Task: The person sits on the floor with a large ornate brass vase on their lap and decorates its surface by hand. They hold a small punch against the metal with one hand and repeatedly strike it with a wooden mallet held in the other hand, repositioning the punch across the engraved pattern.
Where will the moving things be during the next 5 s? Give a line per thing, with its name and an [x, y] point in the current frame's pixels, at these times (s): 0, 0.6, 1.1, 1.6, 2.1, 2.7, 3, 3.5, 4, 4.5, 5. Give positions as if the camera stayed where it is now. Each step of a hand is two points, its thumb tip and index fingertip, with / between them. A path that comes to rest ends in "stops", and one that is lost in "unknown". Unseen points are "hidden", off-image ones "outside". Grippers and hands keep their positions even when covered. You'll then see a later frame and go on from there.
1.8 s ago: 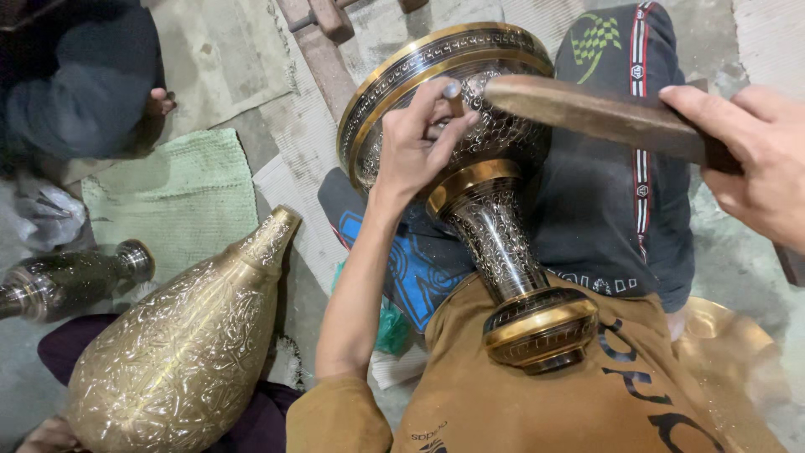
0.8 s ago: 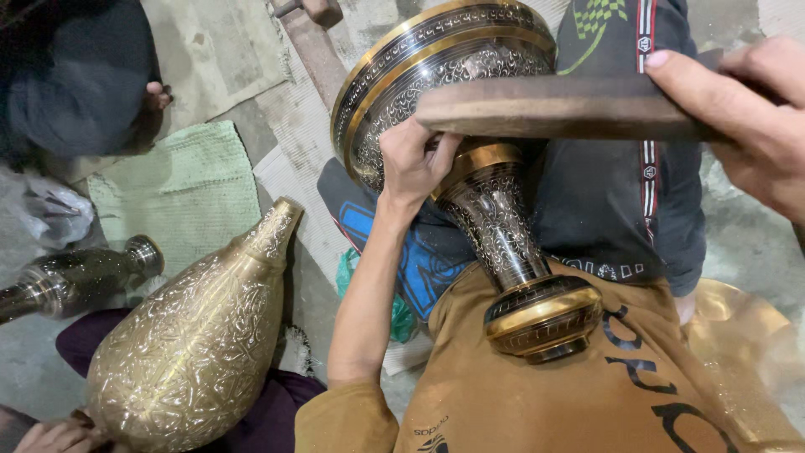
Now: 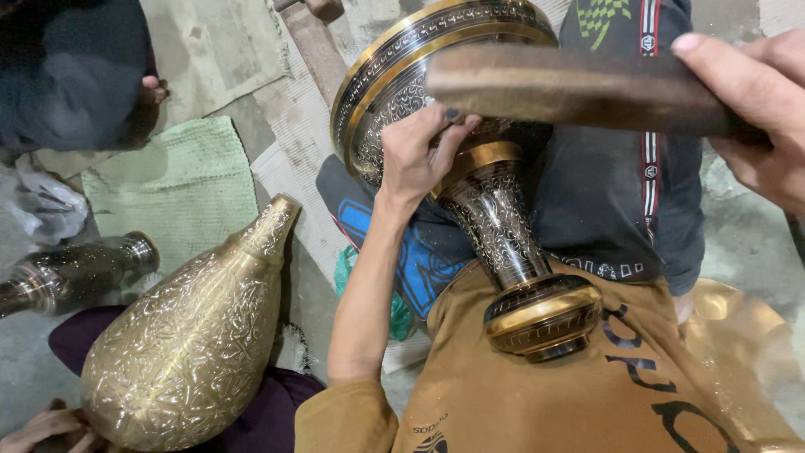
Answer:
flat wooden mallet: [597, 92] [600, 96] [599, 101] [585, 109] [613, 112] [686, 102] [613, 136] [605, 139] [665, 109] [626, 125] [717, 97]
small metal punch with orange shaft: [453, 117] hidden hidden hidden [485, 90] [497, 100] [500, 100] [494, 105] [502, 99] [504, 91] [503, 86]
left hand: [467, 124]/[459, 117] [466, 125]/[463, 113] [461, 122]/[461, 102] [462, 116]/[457, 106] [479, 109]/[484, 62] [490, 126]/[503, 86] [489, 123]/[505, 81] [491, 122]/[506, 83] [491, 123]/[512, 82] [493, 119]/[513, 73] [492, 114]/[511, 68]
right hand: [716, 114]/[676, 52] [735, 117]/[679, 62] [721, 105]/[679, 54] [714, 111]/[678, 53] [663, 173]/[668, 125] [653, 171]/[674, 140] [651, 178]/[666, 126] [659, 180]/[663, 128] [657, 190]/[666, 133] [649, 190]/[676, 123] [675, 171]/[713, 120]

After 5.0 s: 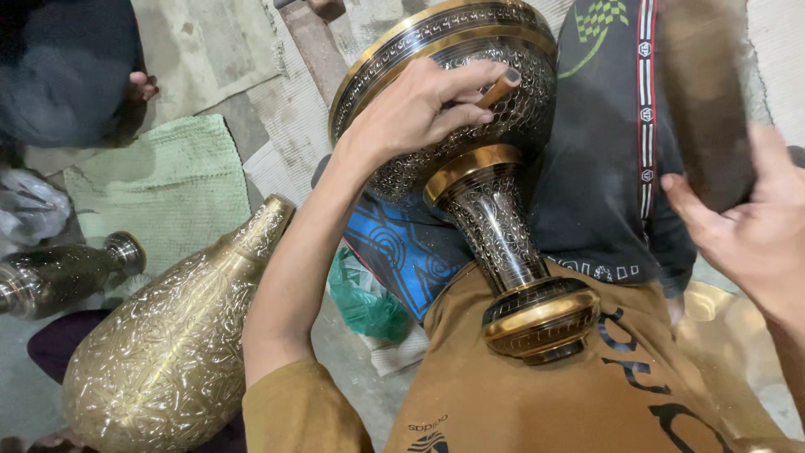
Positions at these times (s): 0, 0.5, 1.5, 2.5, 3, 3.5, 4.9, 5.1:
flat wooden mallet: [707, 103] [604, 128] [576, 68] [589, 67] [589, 40] [598, 55] [607, 83] [591, 94]
small metal punch with orange shaft: [499, 89] [493, 89] [448, 105] [450, 99] [453, 89] [455, 92] [451, 57] [459, 55]
left hand: [488, 117]/[507, 72] [478, 111]/[488, 68] [463, 110]/[445, 86] [462, 96]/[449, 70] [467, 94]/[451, 66] [463, 96]/[455, 64] [469, 78]/[455, 34] [476, 84]/[464, 21]
right hand: [666, 176]/[702, 126] [646, 201]/[649, 126] [709, 93]/[684, 29] [711, 58]/[656, 9] [726, 48]/[668, 1] [744, 53]/[676, 3] [672, 132]/[660, 54] [649, 154]/[642, 87]

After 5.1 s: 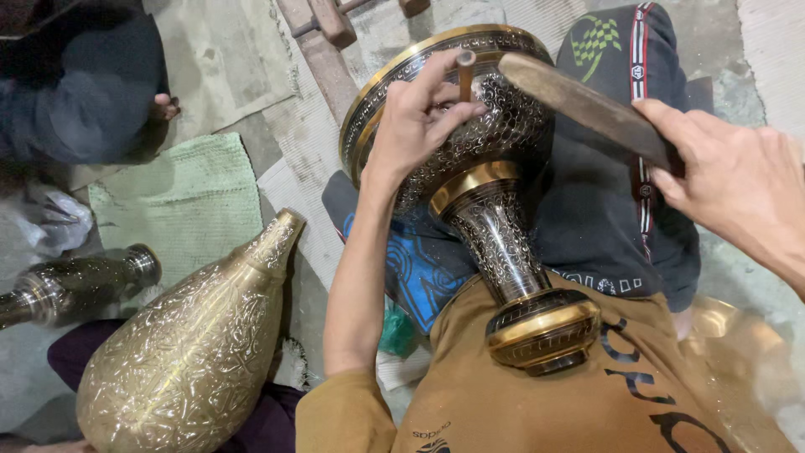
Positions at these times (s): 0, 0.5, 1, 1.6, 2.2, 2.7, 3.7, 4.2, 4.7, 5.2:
flat wooden mallet: [596, 113] [730, 58] [625, 72] [654, 48] [659, 51] [629, 51] [622, 12] [564, 44] [533, 24] [502, 4]
small metal punch with orange shaft: [465, 77] [477, 86] [480, 88] [483, 80] [484, 78] [476, 71] [456, 78] [462, 169] [516, 197] [579, 229]
left hand: [482, 104]/[470, 45] [488, 111]/[478, 54] [490, 112]/[481, 62] [489, 108]/[483, 50] [487, 111]/[487, 49] [480, 96]/[470, 49] [478, 99]/[455, 69] [484, 166]/[485, 152] [678, 306]/[770, 288] [555, 247]/[589, 218]
right hand: [656, 172]/[646, 107] [708, 99]/[715, 31] [717, 107]/[695, 39] [715, 103]/[706, 32] [730, 107]/[694, 41] [709, 111]/[684, 36] [699, 39]/outside [626, 96]/[617, 23] unknown

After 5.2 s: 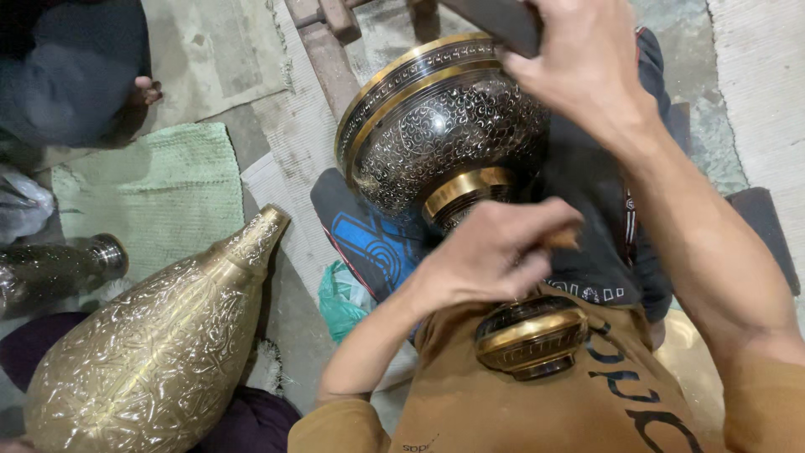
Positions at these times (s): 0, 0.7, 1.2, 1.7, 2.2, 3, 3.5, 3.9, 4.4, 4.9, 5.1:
flat wooden mallet: [497, 18] [622, 119] [576, 180] [591, 172] [579, 186] [598, 164] [638, 150] [645, 151] [608, 168] [600, 175] [599, 159]
small metal punch with orange shaft: [561, 238] [497, 89] [502, 100] [507, 115] [498, 101] [498, 104] [503, 102] [507, 100] [514, 100] [487, 90] [497, 89]
left hand: [537, 254]/[571, 228] [482, 123]/[500, 67] [486, 132]/[517, 82] [483, 137]/[523, 97] [483, 134]/[510, 79] [485, 134]/[511, 79] [488, 131]/[515, 80] [492, 130]/[522, 81] [498, 124]/[534, 79] [481, 123]/[498, 67] [488, 124]/[505, 65]
right hand: [526, 55]/[535, 13] [594, 216]/[612, 189] [614, 244]/[626, 206] [616, 238]/[638, 214] [618, 249]/[633, 209] [632, 233]/[654, 198] [622, 241]/[648, 206] [623, 246]/[653, 204] [630, 239]/[654, 207] [648, 243]/[657, 199] [645, 232]/[653, 183]

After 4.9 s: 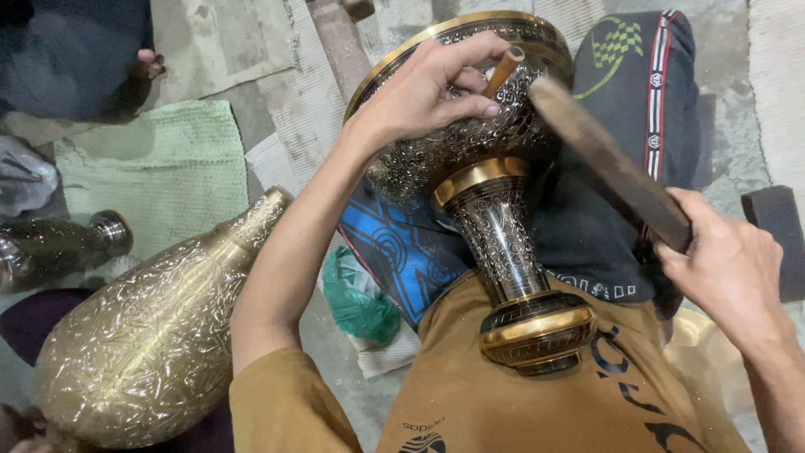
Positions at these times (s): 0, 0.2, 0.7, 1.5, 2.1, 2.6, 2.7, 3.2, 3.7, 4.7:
flat wooden mallet: [614, 166] [614, 149] [709, 112] [639, 131] [646, 120] [658, 121] [673, 113] [742, 103] [650, 135] [709, 89]
small metal punch with orange shaft: [502, 73] [513, 73] [513, 85] [500, 86] [502, 81] [509, 74] [511, 74] [513, 73] [499, 67] [500, 95]
left hand: [494, 108]/[515, 49] [501, 109]/[522, 47] [502, 120]/[524, 63] [495, 113]/[507, 65] [500, 110]/[514, 60] [503, 106]/[515, 55] [502, 106]/[514, 57] [502, 103]/[522, 55] [491, 99]/[500, 43] [492, 121]/[503, 71]
right hand: [658, 237]/[671, 193] [656, 226]/[669, 176] [701, 199]/[723, 173] [697, 194]/[721, 157] [705, 191]/[719, 163] [696, 194]/[715, 157] [700, 191]/[719, 154] [719, 189]/[729, 168] [710, 206]/[716, 172] [732, 181]/[726, 156]

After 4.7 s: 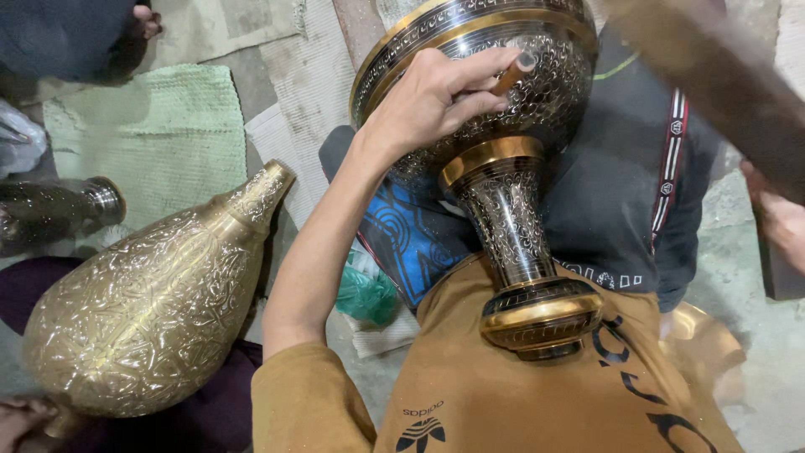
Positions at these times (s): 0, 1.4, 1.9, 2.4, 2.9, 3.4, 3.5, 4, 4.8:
flat wooden mallet: [723, 82] [673, 101] [666, 106] [743, 85] [669, 101] [647, 90] [639, 101] [632, 118] [618, 126]
small metal punch with orange shaft: [512, 76] [508, 67] [507, 72] [512, 65] [508, 67] [474, 98] [472, 105] [459, 107] [464, 102]
left hand: [502, 103]/[518, 50] [506, 99]/[511, 39] [507, 96]/[515, 37] [506, 95]/[518, 35] [497, 99]/[506, 46] [479, 117]/[475, 88] [478, 122]/[474, 104] [480, 119]/[470, 96] [476, 118]/[472, 96]
right hand: [737, 177]/[733, 153] [748, 181]/[747, 141] [720, 162]/[728, 139] [728, 174]/[730, 142] [738, 189]/[735, 148] [731, 165]/[730, 116] [730, 167]/[727, 118] [747, 167]/[727, 111] [735, 165]/[723, 117]

